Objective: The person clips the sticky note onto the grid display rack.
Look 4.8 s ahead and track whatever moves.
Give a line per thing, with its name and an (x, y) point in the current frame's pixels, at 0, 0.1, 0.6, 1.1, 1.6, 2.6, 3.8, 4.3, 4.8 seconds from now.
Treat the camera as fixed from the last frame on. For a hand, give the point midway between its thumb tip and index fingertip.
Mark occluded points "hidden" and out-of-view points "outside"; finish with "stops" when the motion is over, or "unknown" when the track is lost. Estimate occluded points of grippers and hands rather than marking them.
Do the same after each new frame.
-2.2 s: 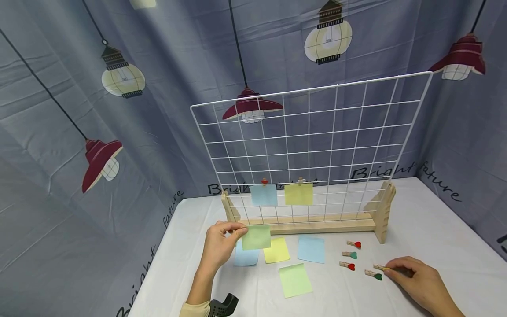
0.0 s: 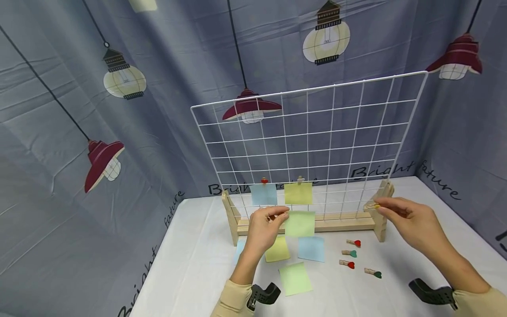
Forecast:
light green sticky note: (300, 224) (306, 221) (325, 210) (338, 197) (339, 194) stops
wooden clip with yellow heart: (372, 206) (370, 205) (360, 197) (351, 183) (346, 177) (341, 175) stops
left hand: (296, 212) (301, 210) (319, 201) (332, 187) (331, 184) (329, 184) (279, 215) (252, 218) (241, 227)
right hand: (384, 204) (382, 203) (370, 196) (363, 183) (356, 176) (351, 176) (373, 214) (385, 222) (392, 225)

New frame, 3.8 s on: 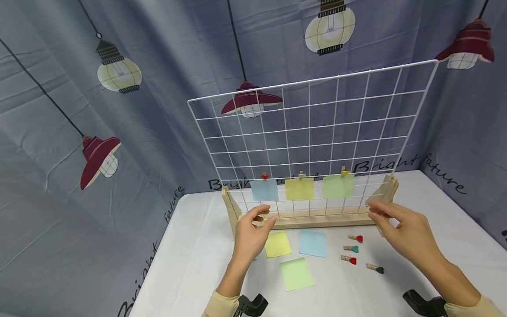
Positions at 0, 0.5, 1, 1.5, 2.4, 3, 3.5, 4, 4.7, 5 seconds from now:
light blue sticky note: (246, 250) (246, 250) (246, 250) (246, 250) (246, 250) (250, 250) (247, 249) (243, 242) (248, 229) (251, 228)
left hand: (280, 212) (252, 215) (241, 223) (243, 235) (247, 245) (246, 244) (243, 242) (239, 233) (244, 219) (247, 218)
right hand: (377, 211) (389, 219) (396, 222) (397, 223) (401, 225) (401, 227) (400, 228) (397, 229) (396, 234) (391, 243)

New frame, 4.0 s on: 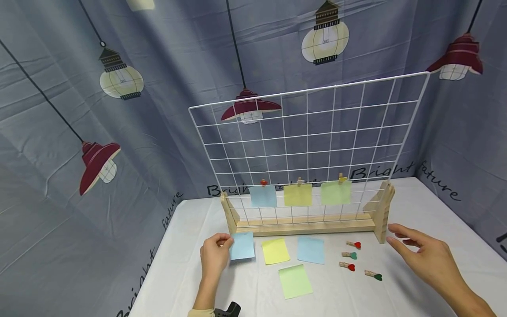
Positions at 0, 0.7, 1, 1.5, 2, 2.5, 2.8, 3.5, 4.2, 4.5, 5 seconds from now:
light blue sticky note: (242, 246) (248, 231) (251, 230) (253, 231) (254, 231) (254, 232) (253, 232) (250, 232) (251, 227) (251, 227) (253, 223)
wooden clip with dark green heart: (373, 276) (373, 276) (373, 276) (373, 276) (372, 278) (376, 262) (378, 244) (361, 235) (306, 229) (286, 231) (270, 222)
left hand: (238, 239) (242, 224) (246, 223) (247, 224) (248, 225) (248, 225) (248, 225) (246, 225) (247, 221) stops
right hand: (394, 234) (393, 239) (388, 248) (380, 267) (380, 280) (386, 264) (390, 245) (369, 235) (315, 229) (294, 227) (279, 221)

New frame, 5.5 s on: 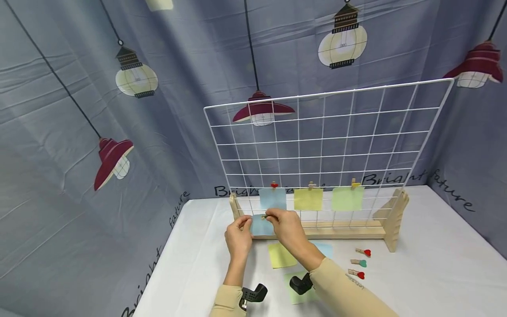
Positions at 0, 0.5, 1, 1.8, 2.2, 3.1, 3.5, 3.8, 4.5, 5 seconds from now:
left hand: (258, 218) (257, 216) (257, 215) (258, 215) (256, 217) (264, 224) (266, 226) (266, 226) (267, 228) (275, 238)
right hand: (272, 217) (270, 211) (269, 211) (268, 210) (274, 219) (306, 229) (336, 227) (361, 229) (388, 234) (386, 237)

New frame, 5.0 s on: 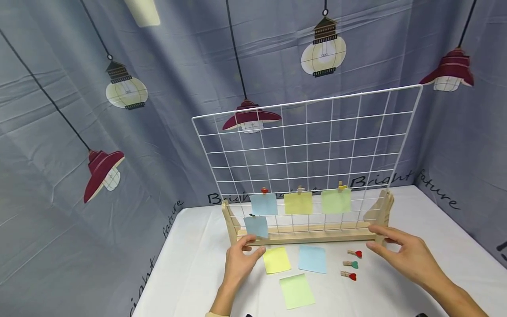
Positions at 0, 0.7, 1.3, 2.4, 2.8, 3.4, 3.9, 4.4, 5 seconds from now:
yellow sticky note: (276, 260) (276, 260) (277, 260) (269, 251) (268, 244) (267, 243) (268, 243) stops
wooden clip with red heart: (349, 276) (349, 276) (349, 276) (349, 276) (349, 276) (349, 276) (349, 274) (349, 273) (357, 260)
left hand: (267, 243) (272, 253) (275, 257) (266, 244) (264, 237) (263, 234) (263, 235) (264, 236) (267, 237)
right hand: (374, 236) (375, 241) (375, 242) (366, 246) (364, 253) (361, 271) (359, 277) (360, 278) (367, 266)

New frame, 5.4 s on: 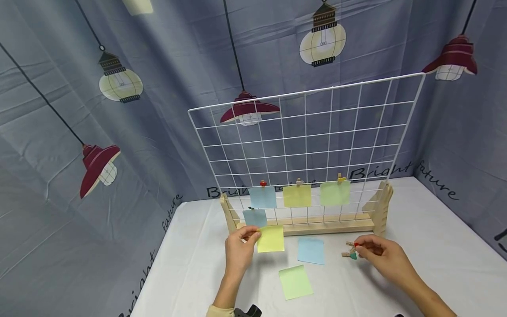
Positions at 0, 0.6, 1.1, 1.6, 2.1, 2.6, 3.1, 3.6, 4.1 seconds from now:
yellow sticky note: (271, 239) (272, 239) (275, 238) (277, 235) (281, 230) (282, 226) (283, 224) stops
wooden clip with red heart: (353, 248) (347, 237) (333, 233) (321, 225) (303, 218) (294, 214) (289, 209) (286, 207) (284, 207)
left hand: (266, 232) (268, 231) (271, 229) (274, 227) (277, 221) (278, 219) (278, 216) (277, 213) (279, 212)
right hand: (361, 246) (353, 235) (342, 229) (330, 222) (314, 217) (303, 211) (297, 207) (294, 206) (292, 207)

